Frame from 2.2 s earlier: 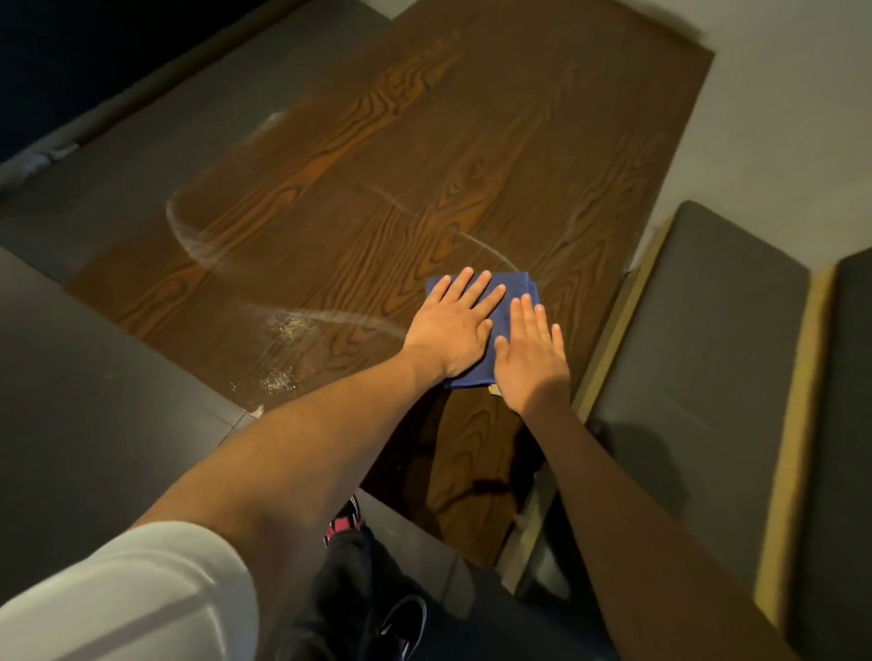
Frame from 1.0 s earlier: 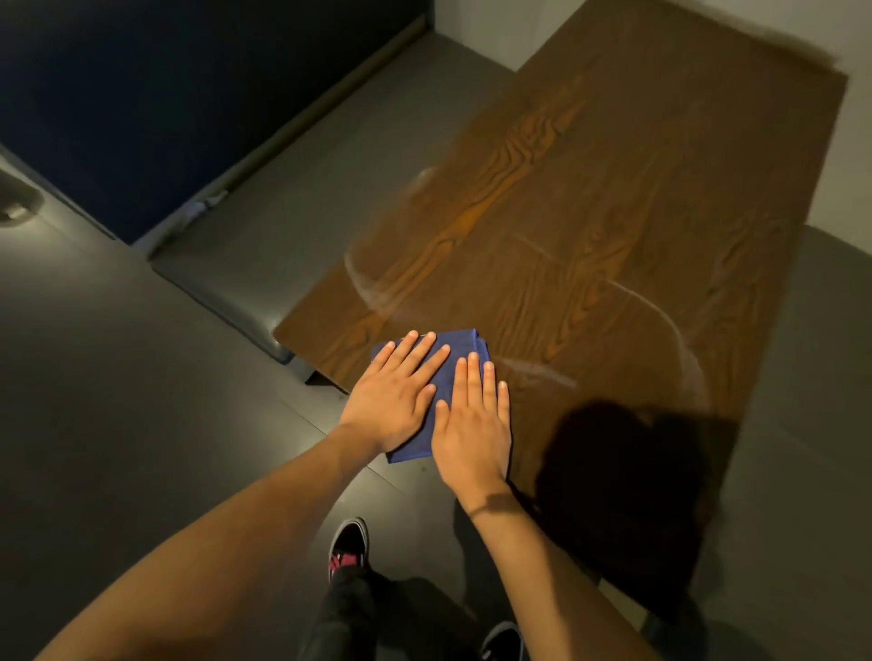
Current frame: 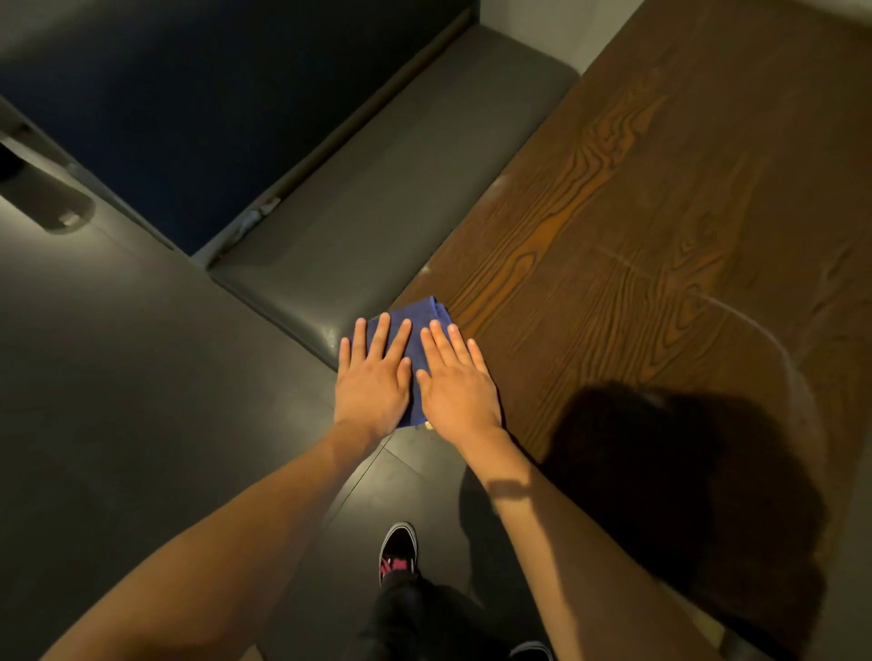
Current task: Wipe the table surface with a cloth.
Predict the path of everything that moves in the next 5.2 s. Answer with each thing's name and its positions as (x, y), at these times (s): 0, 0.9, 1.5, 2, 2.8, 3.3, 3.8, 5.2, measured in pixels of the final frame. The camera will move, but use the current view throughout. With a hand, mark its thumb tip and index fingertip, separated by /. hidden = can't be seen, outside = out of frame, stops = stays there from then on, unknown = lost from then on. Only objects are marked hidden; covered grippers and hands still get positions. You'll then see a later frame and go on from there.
blue cloth: (409, 357) (669, 413) (807, 492) (783, 594) (689, 475) (517, 440) (568, 484) (812, 574)
left hand: (406, 354)/(403, 321) (677, 408)/(681, 365) (825, 491)/(830, 445) (799, 595)/(793, 532) (696, 472)/(705, 427) (519, 441)/(515, 395) (563, 519)/(547, 468) (860, 524)/(835, 567)
right hand: (423, 365)/(430, 323) (694, 430)/(711, 390) (826, 513)/(854, 478) (805, 620)/(815, 571) (701, 494)/(730, 454) (529, 453)/(551, 408) (573, 532)/(592, 477) (833, 581)/(841, 571)

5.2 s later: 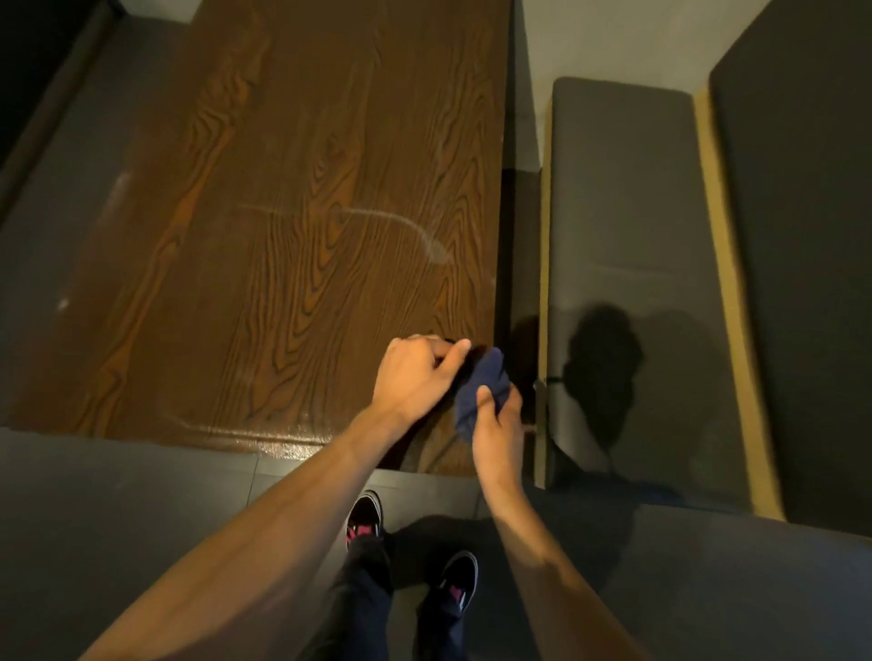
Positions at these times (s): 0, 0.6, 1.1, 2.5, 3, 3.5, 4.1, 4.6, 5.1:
blue cloth: (481, 391) (482, 268) (345, 218) (211, 106) (129, 211) (104, 241) (139, 398) (226, 382) (43, 399)
left hand: (462, 340)/(448, 382) (389, 254)/(388, 255) (280, 195)/(294, 199) (60, 165)/(100, 187) (9, 166)/(67, 184) outside/(32, 217) (7, 391)/(84, 402) outside outside
right hand: (484, 389)/(507, 377) (445, 279)/(493, 255) (350, 255)/(331, 213) (191, 126)/(212, 114) (130, 227)/(120, 214) (85, 262)/(83, 246) (132, 425)/(128, 404) (203, 407)/(222, 370) (40, 434)/(11, 410)

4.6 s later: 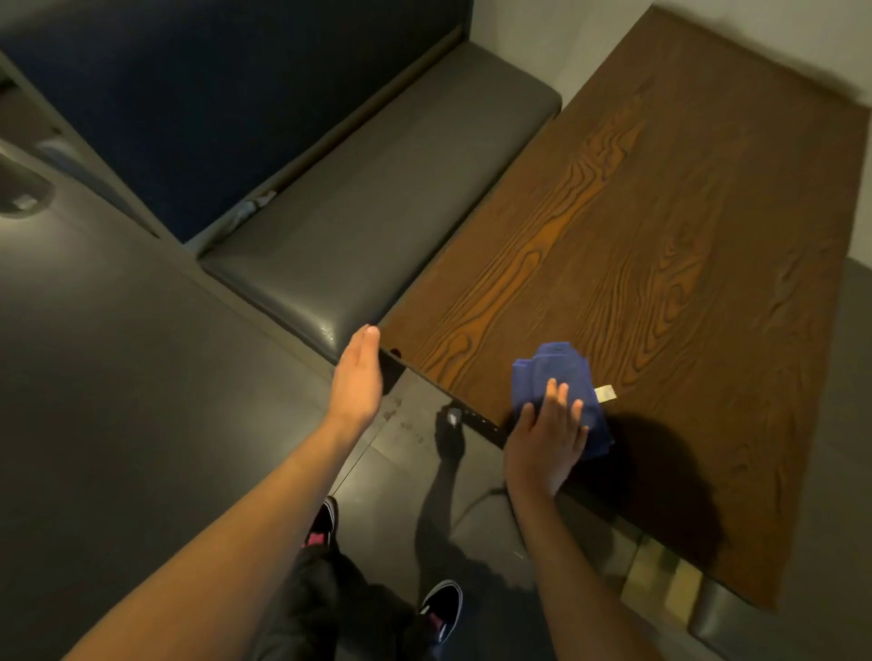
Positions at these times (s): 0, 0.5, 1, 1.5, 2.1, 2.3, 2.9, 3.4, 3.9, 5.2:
blue cloth: (559, 399) (391, 331) (443, 372) (573, 470) (614, 488) (643, 503) (737, 553) (753, 482) (779, 366) (689, 327)
left hand: (371, 328)/(378, 321) (310, 274)/(333, 283) (392, 349)/(413, 355) (547, 476)/(555, 450) (643, 541)/(662, 481) (675, 560)/(698, 498) (787, 610)/(809, 544) (827, 499)/(803, 427) (842, 374)/(820, 320) (740, 317)/(707, 274)
right hand: (528, 409)/(554, 386) (374, 358)/(364, 328) (464, 429)/(430, 382) (575, 522)/(572, 466) (772, 577)/(803, 554) (826, 598)/(842, 576) outside (860, 533)/(843, 510) outside/(849, 385) (865, 361)/(831, 348)

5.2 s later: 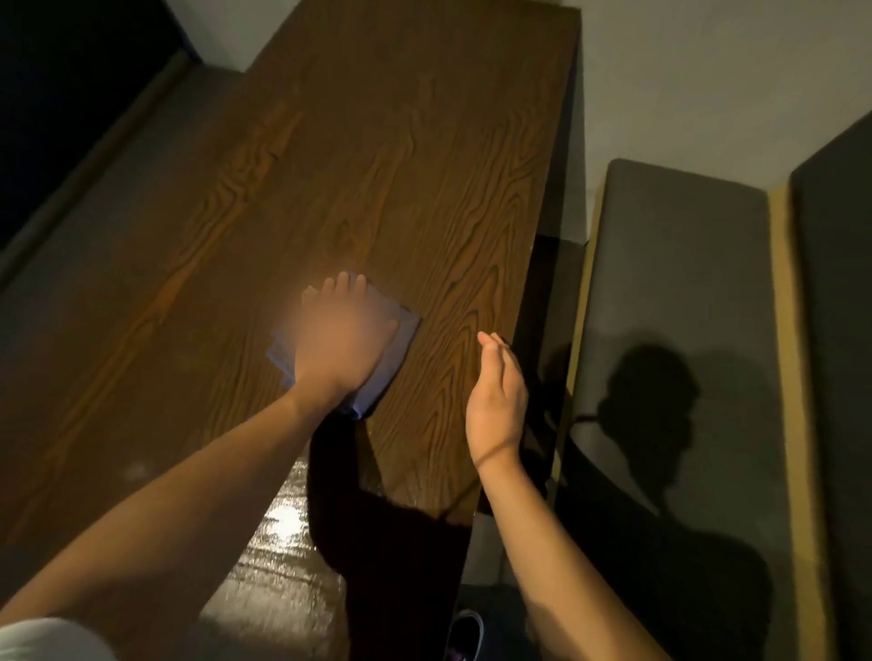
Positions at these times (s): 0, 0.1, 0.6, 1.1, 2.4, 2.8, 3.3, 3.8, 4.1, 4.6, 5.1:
blue cloth: (343, 349) (313, 378) (259, 532) (365, 486) (100, 570) (315, 627) (378, 614) (334, 410) (224, 360) (149, 489) (170, 565)
left hand: (391, 319)/(357, 276) (361, 351)/(324, 305) (308, 484)/(254, 439) (415, 474)/(402, 405) (130, 546)/(112, 486) (368, 628)/(342, 551) (442, 647)/(445, 537) (378, 413)/(383, 349) (266, 340)/(253, 290) (200, 456)/(170, 404) (145, 531)/(176, 484)
right hand: (492, 340)/(481, 328) (487, 365)/(469, 351) (437, 417)/(426, 396) (421, 407)/(413, 387) (239, 561)/(271, 512) (425, 659)/(437, 592) (443, 586)/(451, 550) (360, 420)/(395, 394) (289, 368)/(316, 351) (241, 528)/(286, 488) (161, 605)/(216, 557)

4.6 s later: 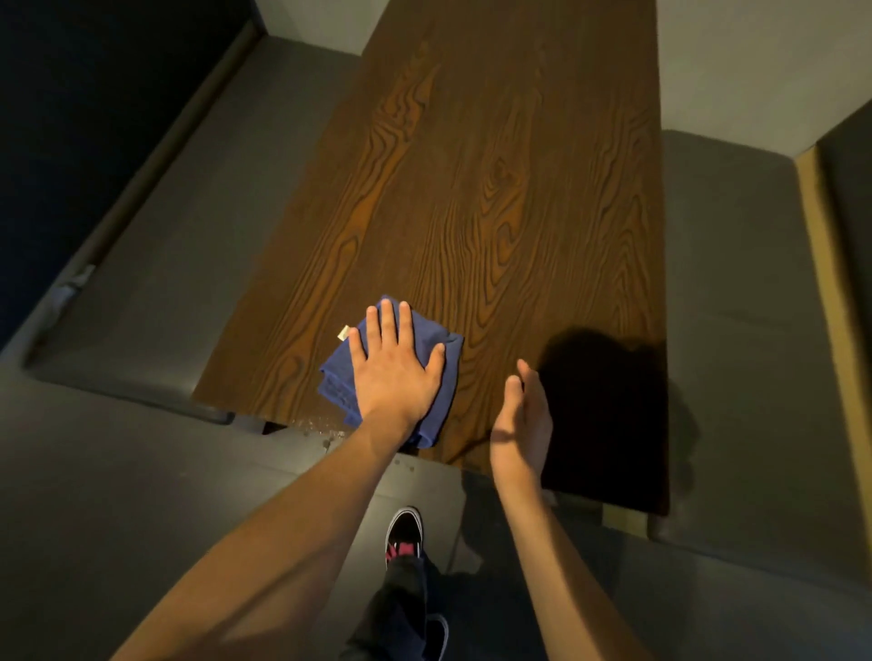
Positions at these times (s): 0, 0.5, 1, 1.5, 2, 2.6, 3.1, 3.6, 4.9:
blue cloth: (391, 373) (443, 422) (347, 376) (279, 273) (289, 261) (332, 180) (366, 102) (382, 68) (253, 350)
left hand: (439, 342)/(398, 303) (425, 392)/(423, 365) (202, 316)/(218, 316) (192, 259)/(224, 275) (250, 239)/(272, 246) (292, 131)/(321, 165) (337, 83)/(361, 108) (348, 42)/(372, 66) (212, 323)/(252, 353)
right hand: (518, 380)/(520, 363) (457, 444)/(478, 415) (294, 370)/(312, 344) (240, 275)/(264, 236) (271, 254)/(285, 230) (315, 170)/(322, 161) (353, 92)/(356, 75) (369, 59)/(374, 43) (226, 345)/(240, 321)

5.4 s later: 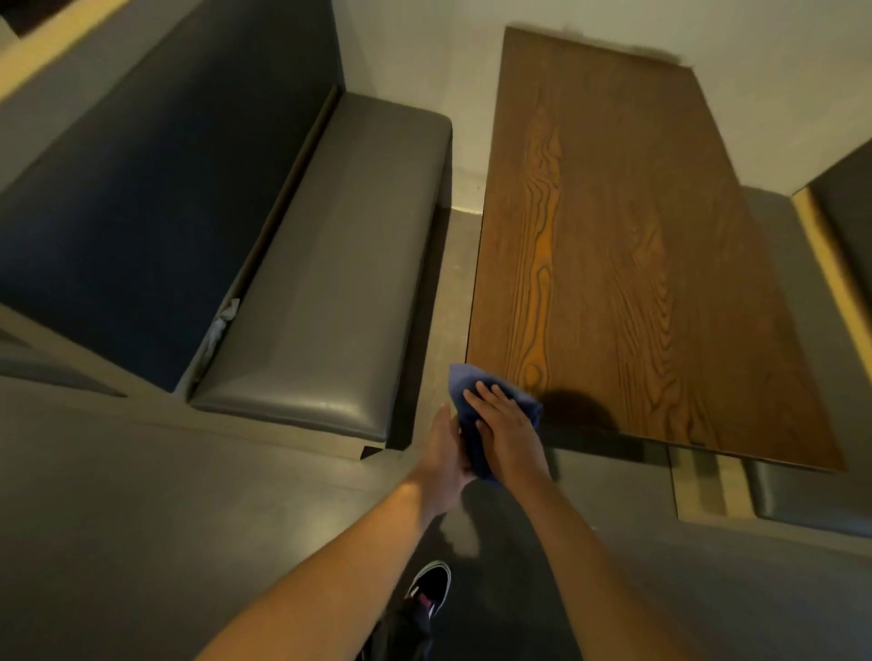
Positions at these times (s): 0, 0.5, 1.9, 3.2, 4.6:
blue cloth: (490, 416) (494, 424) (603, 433) (529, 256) (521, 135)
left hand: (448, 407)/(483, 418) (470, 413)/(497, 425) (545, 377)/(575, 391) (489, 238)/(497, 245) (499, 128)/(492, 129)
right hand: (479, 417)/(466, 386) (495, 433)/(484, 409) (598, 441)/(607, 415) (506, 250)/(517, 238) (504, 134)/(511, 123)

